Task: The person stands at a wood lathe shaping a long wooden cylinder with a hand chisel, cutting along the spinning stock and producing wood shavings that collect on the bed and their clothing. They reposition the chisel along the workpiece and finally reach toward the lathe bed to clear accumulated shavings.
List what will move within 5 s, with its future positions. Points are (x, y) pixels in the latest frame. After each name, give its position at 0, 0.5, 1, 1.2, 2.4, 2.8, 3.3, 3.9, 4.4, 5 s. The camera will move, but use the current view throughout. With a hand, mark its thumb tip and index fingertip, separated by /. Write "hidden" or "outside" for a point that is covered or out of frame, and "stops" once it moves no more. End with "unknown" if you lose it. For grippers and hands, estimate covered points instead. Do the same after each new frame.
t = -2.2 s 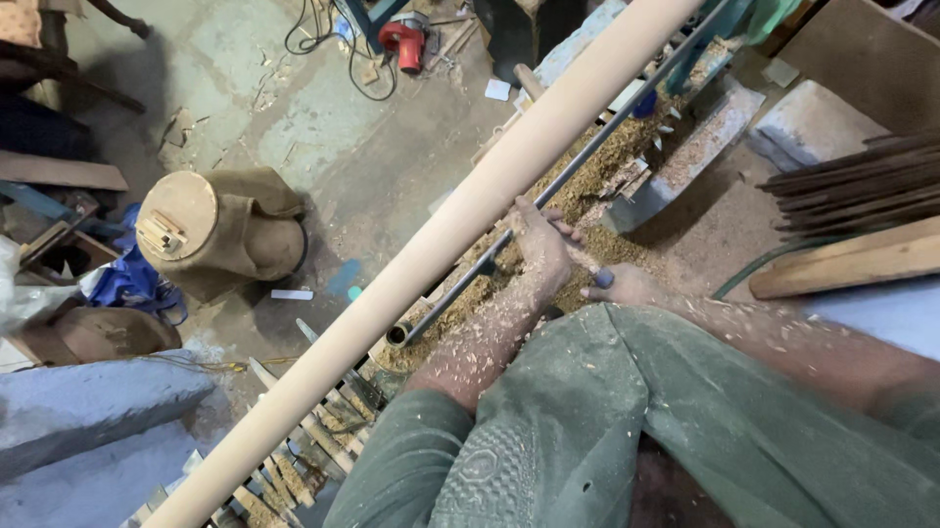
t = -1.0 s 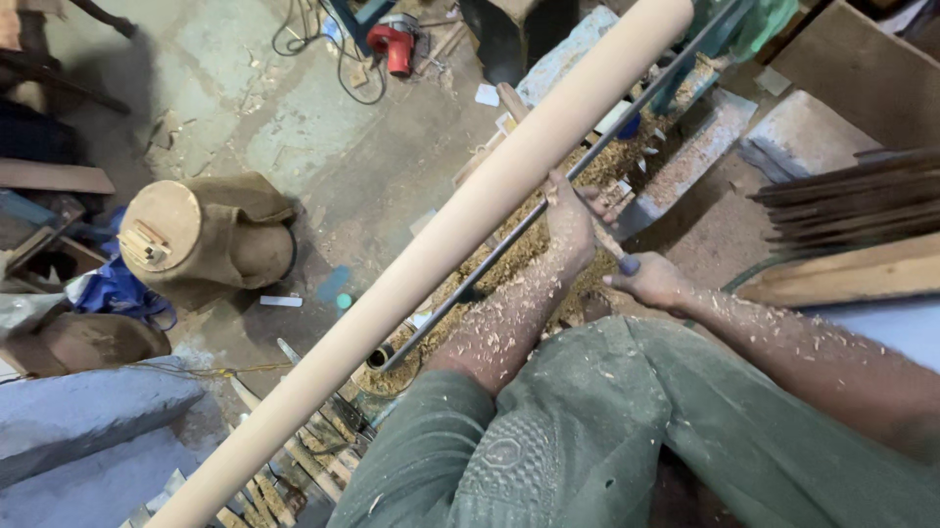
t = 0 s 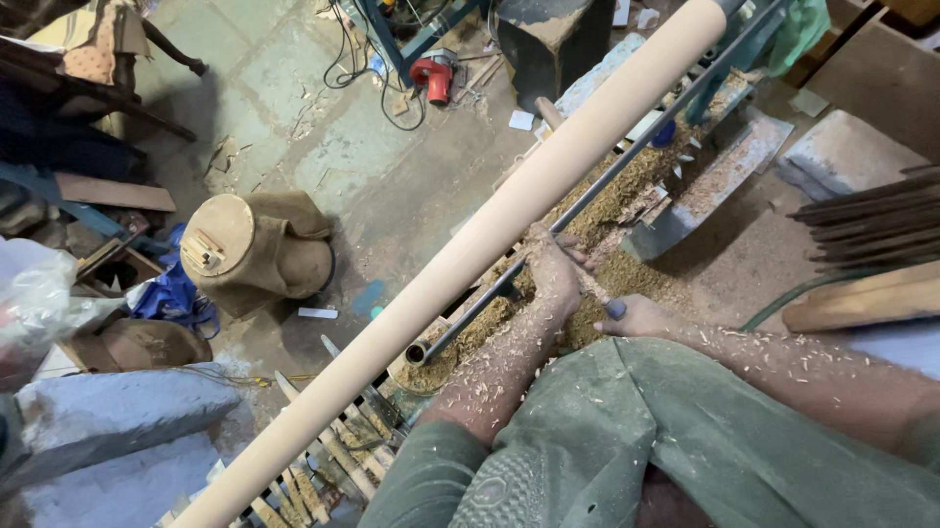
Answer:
wood turning chisel: (590, 285) (579, 300) (587, 291) (603, 283) (609, 270) (629, 250) (653, 228) (625, 255) (597, 279) (603, 271)
left hand: (532, 226)/(572, 242) (517, 244)/(562, 256) (523, 237)/(566, 249) (541, 237)/(580, 252) (544, 217)/(585, 232) (572, 194)/(608, 209) (606, 161)/(644, 177) (579, 196)/(609, 204) (540, 222)/(577, 236) (547, 215)/(584, 228)
right hand: (598, 327)/(617, 328) (585, 339)/(600, 337) (597, 329)/(613, 326) (633, 323)/(648, 316) (612, 304)/(628, 306) (631, 285)/(652, 283) (648, 264)/(665, 261) (628, 292)/(649, 295) (602, 315)/(620, 314) (606, 307)/(624, 306)

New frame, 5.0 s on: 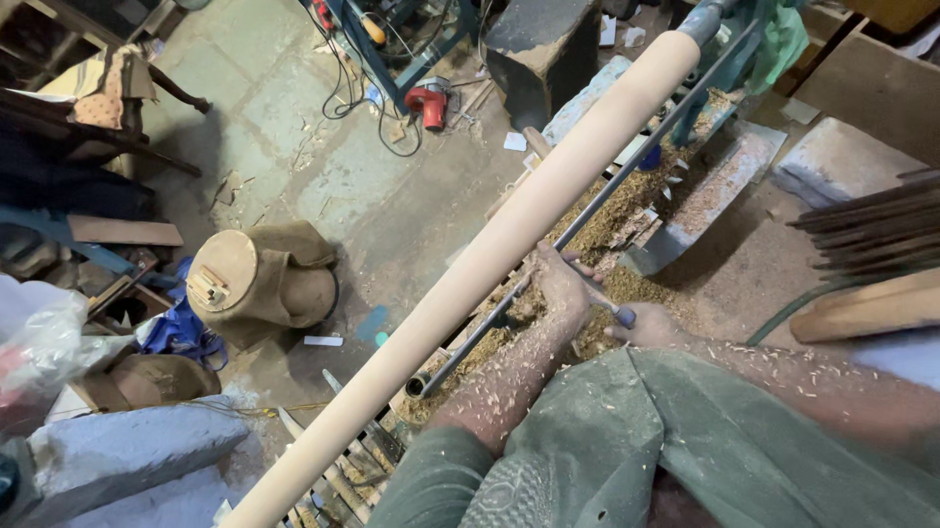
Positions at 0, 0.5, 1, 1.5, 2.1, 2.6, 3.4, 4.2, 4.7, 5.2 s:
wood turning chisel: (601, 298) (624, 276) (654, 262) (625, 271) (598, 299) (583, 314) (622, 272) (601, 290) (579, 312) (576, 317)
left hand: (539, 246)/(578, 257) (561, 227)/(599, 236) (597, 216)/(636, 227) (564, 220)/(613, 232) (535, 249)/(571, 257) (521, 265)/(565, 278) (568, 215)/(614, 231) (544, 235)/(591, 252) (520, 263)/(564, 278) (511, 270)/(558, 281)
right hand: (607, 332)/(625, 331) (631, 309)/(650, 308) (662, 295)/(684, 295) (630, 307)/(650, 305) (604, 335)/(623, 333) (591, 348)/(605, 338) (620, 308)/(641, 310) (606, 329)/(625, 334) (588, 350)/(607, 345) (584, 352)/(601, 343)

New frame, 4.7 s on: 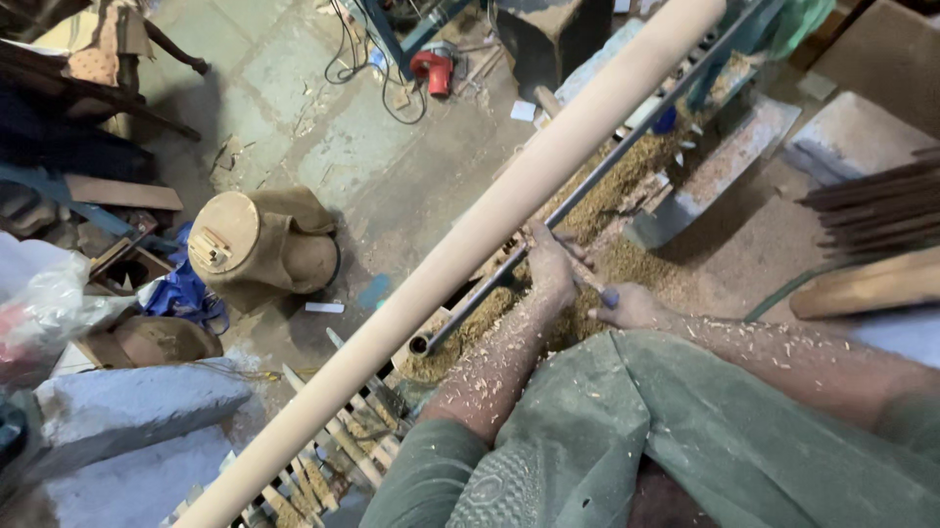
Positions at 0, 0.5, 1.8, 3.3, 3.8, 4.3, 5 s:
wood turning chisel: (586, 276) (583, 280) (636, 232) (596, 267) (589, 269) (612, 250) (657, 214)
left hand: (529, 222)/(573, 239) (519, 229)/(567, 242) (578, 172)/(629, 187) (539, 210)/(584, 228) (530, 217)/(577, 230) (557, 192)/(602, 210) (606, 144)/(651, 167)
right hand: (592, 315)/(611, 311) (588, 316)/(605, 308) (636, 269)/(658, 269) (600, 308)/(621, 304) (596, 305)/(613, 297) (611, 288)/(629, 290) (651, 253)/(673, 251)

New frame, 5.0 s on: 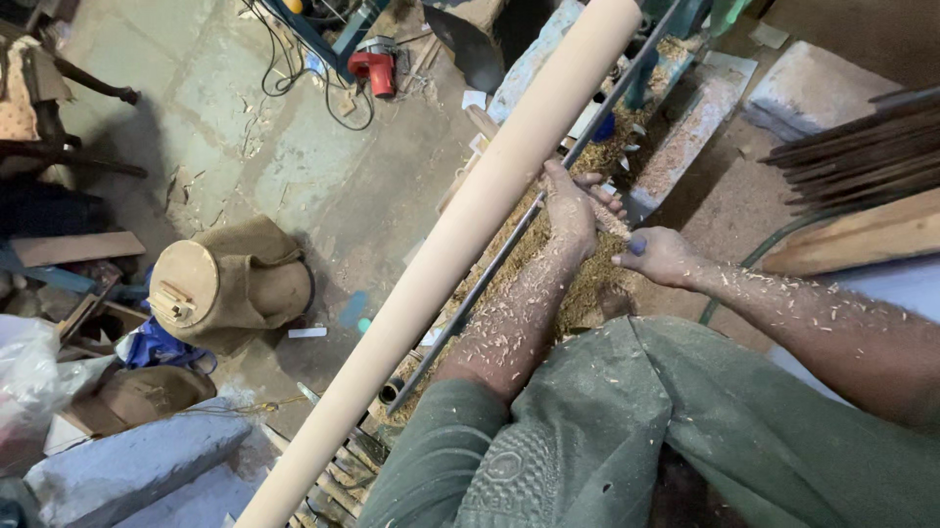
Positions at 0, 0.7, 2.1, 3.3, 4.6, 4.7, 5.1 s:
wood turning chisel: (613, 224) (578, 265) (587, 240) (472, 393) outside outside outside
left hand: (547, 164)/(598, 179) (510, 216)/(545, 217) (469, 425)/(458, 426) (451, 410)/(461, 382) outside outside outside
right hand: (613, 262)/(635, 254) (585, 302)/(605, 297) (606, 271)/(620, 256) (526, 366)/(509, 357) (532, 304)/(547, 283) (541, 314)/(530, 287) (488, 289)/(479, 266)

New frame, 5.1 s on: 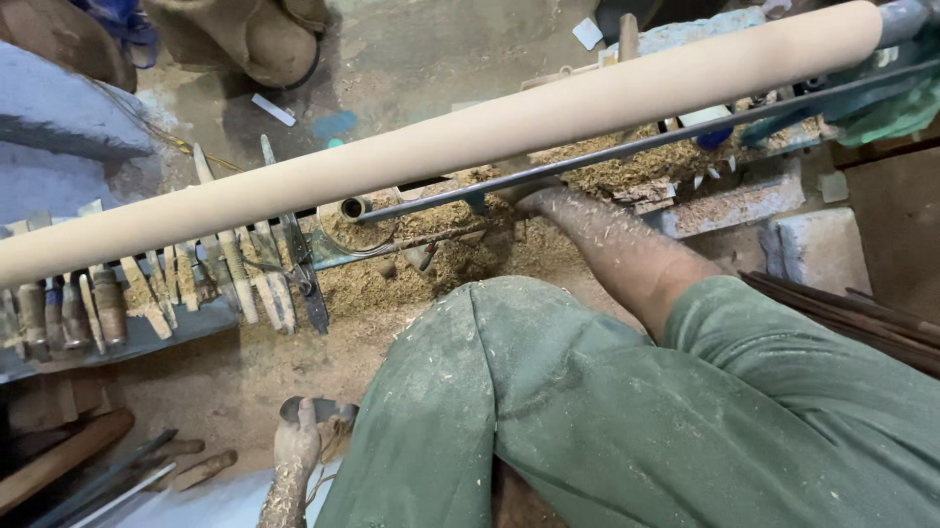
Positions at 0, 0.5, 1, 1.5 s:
wood turning chisel: (320, 411) (333, 430) (342, 443) (328, 457)
left hand: (306, 400)/(317, 404) (321, 418)/(326, 422) (323, 434)/(328, 429) (309, 407)/(318, 404)
right hand: (499, 195)/(504, 170) (490, 197)/(491, 188) (463, 249)/(459, 228) (451, 269)/(428, 241)

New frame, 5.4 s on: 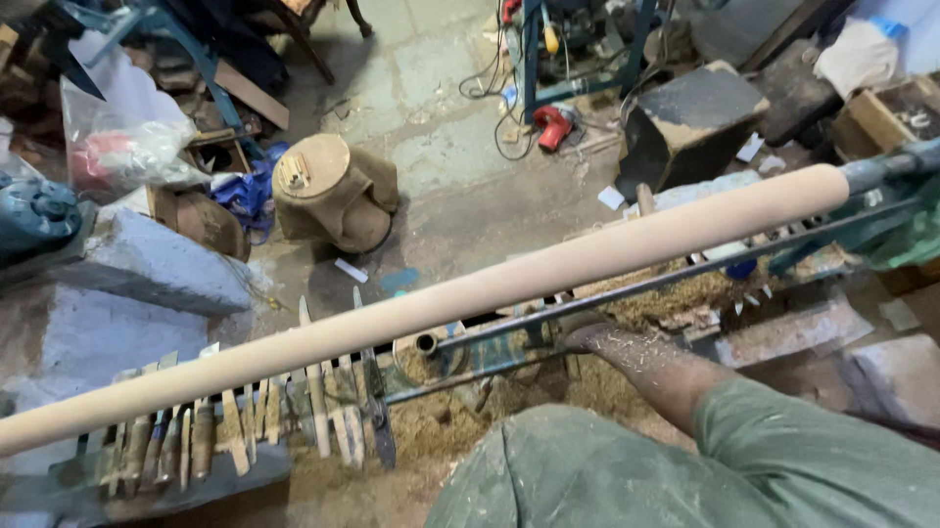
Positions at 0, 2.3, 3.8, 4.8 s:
right hand: (552, 346)/(557, 317) (503, 371)/(511, 374) (620, 338)/(627, 321) (635, 339)/(643, 330)

